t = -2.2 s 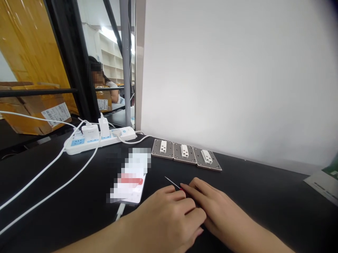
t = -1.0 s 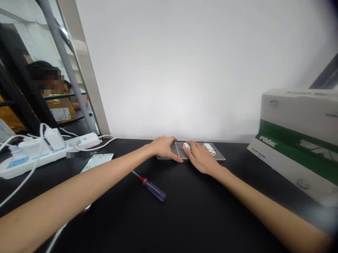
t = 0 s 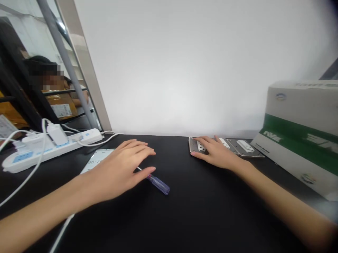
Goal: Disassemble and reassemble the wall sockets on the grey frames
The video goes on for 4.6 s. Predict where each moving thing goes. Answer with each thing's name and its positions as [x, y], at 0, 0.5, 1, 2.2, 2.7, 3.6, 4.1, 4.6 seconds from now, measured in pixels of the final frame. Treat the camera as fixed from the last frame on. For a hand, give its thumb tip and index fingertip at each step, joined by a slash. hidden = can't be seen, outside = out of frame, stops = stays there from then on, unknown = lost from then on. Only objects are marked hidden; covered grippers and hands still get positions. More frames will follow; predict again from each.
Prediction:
grey socket frame with white module: [200, 146] [191, 149] [121, 154] [151, 175] [140, 176] [145, 178] [147, 188] [146, 189]
purple and red screwdriver: [153, 179] [153, 179] [153, 179] [179, 167] [181, 165] [184, 161] [190, 169] [188, 172]
left hand: [153, 167]/[155, 153] [106, 151]/[116, 143] [113, 146]/[119, 145] [147, 194]/[151, 166] [146, 191]/[141, 171] [138, 174]/[142, 150] [148, 211]/[155, 164] [140, 211]/[153, 162]
right hand: [193, 153]/[192, 140] [186, 157]/[188, 141] [120, 161]/[126, 130] [174, 162]/[170, 164] unknown

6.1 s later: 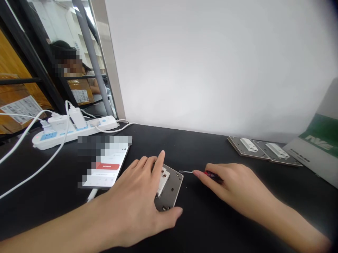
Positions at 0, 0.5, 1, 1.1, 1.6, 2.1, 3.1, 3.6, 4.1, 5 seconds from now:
purple and red screwdriver: [210, 174] [206, 183] [206, 176] [206, 175] [202, 169] [208, 176] [213, 192] [210, 187] [212, 190] [212, 192]
left hand: [176, 207]/[164, 151] [187, 226]/[172, 161] [191, 226]/[175, 163] [191, 227]/[175, 163] [192, 224]/[179, 172] [195, 221]/[176, 165] [190, 215]/[174, 163] [190, 215]/[176, 168] [192, 209]/[174, 166] [190, 221]/[176, 167]
right hand: [198, 173]/[216, 184] [193, 180]/[213, 193] [192, 174]/[216, 187] [193, 172]/[215, 184] [187, 172]/[211, 179] [192, 173]/[216, 185] [199, 193]/[218, 203] [195, 188]/[222, 199] [196, 187]/[224, 199] [197, 191]/[223, 205]

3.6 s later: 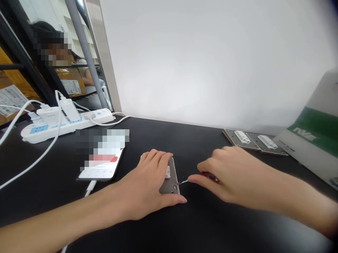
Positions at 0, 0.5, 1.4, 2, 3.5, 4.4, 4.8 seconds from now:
purple and red screwdriver: [207, 176] [211, 179] [208, 182] [208, 180] [213, 180] [204, 172] [204, 172]
left hand: [188, 201]/[175, 160] [190, 196]/[173, 157] [188, 207]/[174, 158] [188, 204]/[174, 158] [188, 194]/[172, 154] stops

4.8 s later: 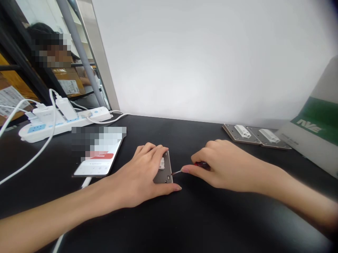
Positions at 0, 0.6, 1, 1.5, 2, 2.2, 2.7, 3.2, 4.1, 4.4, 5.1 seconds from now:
grey socket frame with white module: [161, 167] [164, 166] [168, 165] [165, 165] [184, 156] [202, 137] [166, 167] [139, 133] [154, 167] [158, 165] [156, 168]
cream socket faceplate: hidden hidden hidden hidden [167, 168] [176, 161] [169, 151] [164, 143] [139, 126] stops
purple and red screwdriver: [199, 165] [208, 155] [226, 145] [219, 135] [219, 135] [219, 135] [219, 135] [219, 135] [219, 135] [222, 150] [205, 148]
left hand: [181, 188]/[168, 152] [186, 188]/[169, 147] [187, 190]/[170, 142] [160, 189]/[160, 136] [176, 188]/[165, 135] [179, 187]/[164, 134] [166, 181]/[166, 126] [144, 149]/[135, 108] [166, 198]/[157, 142] [168, 190]/[159, 143] [165, 167]/[157, 133]
right hand: [185, 169]/[210, 177] [201, 159]/[210, 161] [225, 149]/[225, 153] [210, 148]/[206, 140] [186, 150]/[180, 148] [200, 138]/[191, 136] [170, 161]/[161, 153] [154, 158]/[150, 131] [196, 139]/[195, 124] [221, 155]/[220, 147] [212, 158]/[205, 148]

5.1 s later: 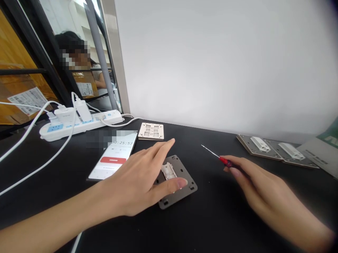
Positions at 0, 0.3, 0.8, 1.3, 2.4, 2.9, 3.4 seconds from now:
grey socket frame with white module: [173, 180] [175, 185] [176, 186] [176, 186] [179, 189] [178, 192] [179, 192]
purple and red screwdriver: [228, 162] [223, 169] [217, 179] [208, 173] [195, 167] [194, 171] [188, 170]
left hand: [186, 181]/[173, 141] [194, 214]/[179, 152] [184, 211]/[180, 155] [184, 216]/[188, 155] [199, 233]/[187, 161] [205, 234]/[189, 166] [202, 235]/[191, 173]
right hand: [232, 173]/[223, 161] [226, 177]/[216, 165] [219, 186]/[211, 179] [208, 178]/[200, 172] [201, 166]/[212, 174] [201, 167]/[220, 176] [200, 171]/[208, 176]

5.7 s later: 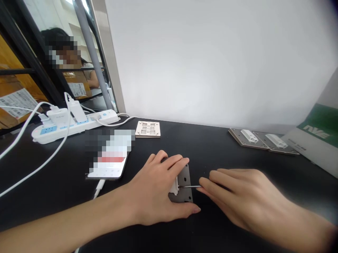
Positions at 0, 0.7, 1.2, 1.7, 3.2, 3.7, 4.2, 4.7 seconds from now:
grey socket frame with white module: [177, 185] [173, 180] [168, 178] [170, 181] [176, 183] stops
purple and red screwdriver: [201, 186] [210, 175] [215, 170] [216, 167] hidden [189, 163] [192, 163] hidden
left hand: [204, 215]/[191, 161] [193, 202]/[172, 151] [181, 201]/[175, 147] [191, 211]/[176, 156] [204, 205]/[190, 170] [203, 204]/[185, 165] [204, 206]/[185, 162] [203, 209]/[188, 167]
right hand: [205, 188]/[210, 195] [203, 175]/[210, 186] [210, 171]/[211, 176] [214, 169]/[210, 167] [181, 168]/[211, 180] [198, 160]/[207, 165] [211, 163]/[210, 171] [199, 159]/[206, 167]

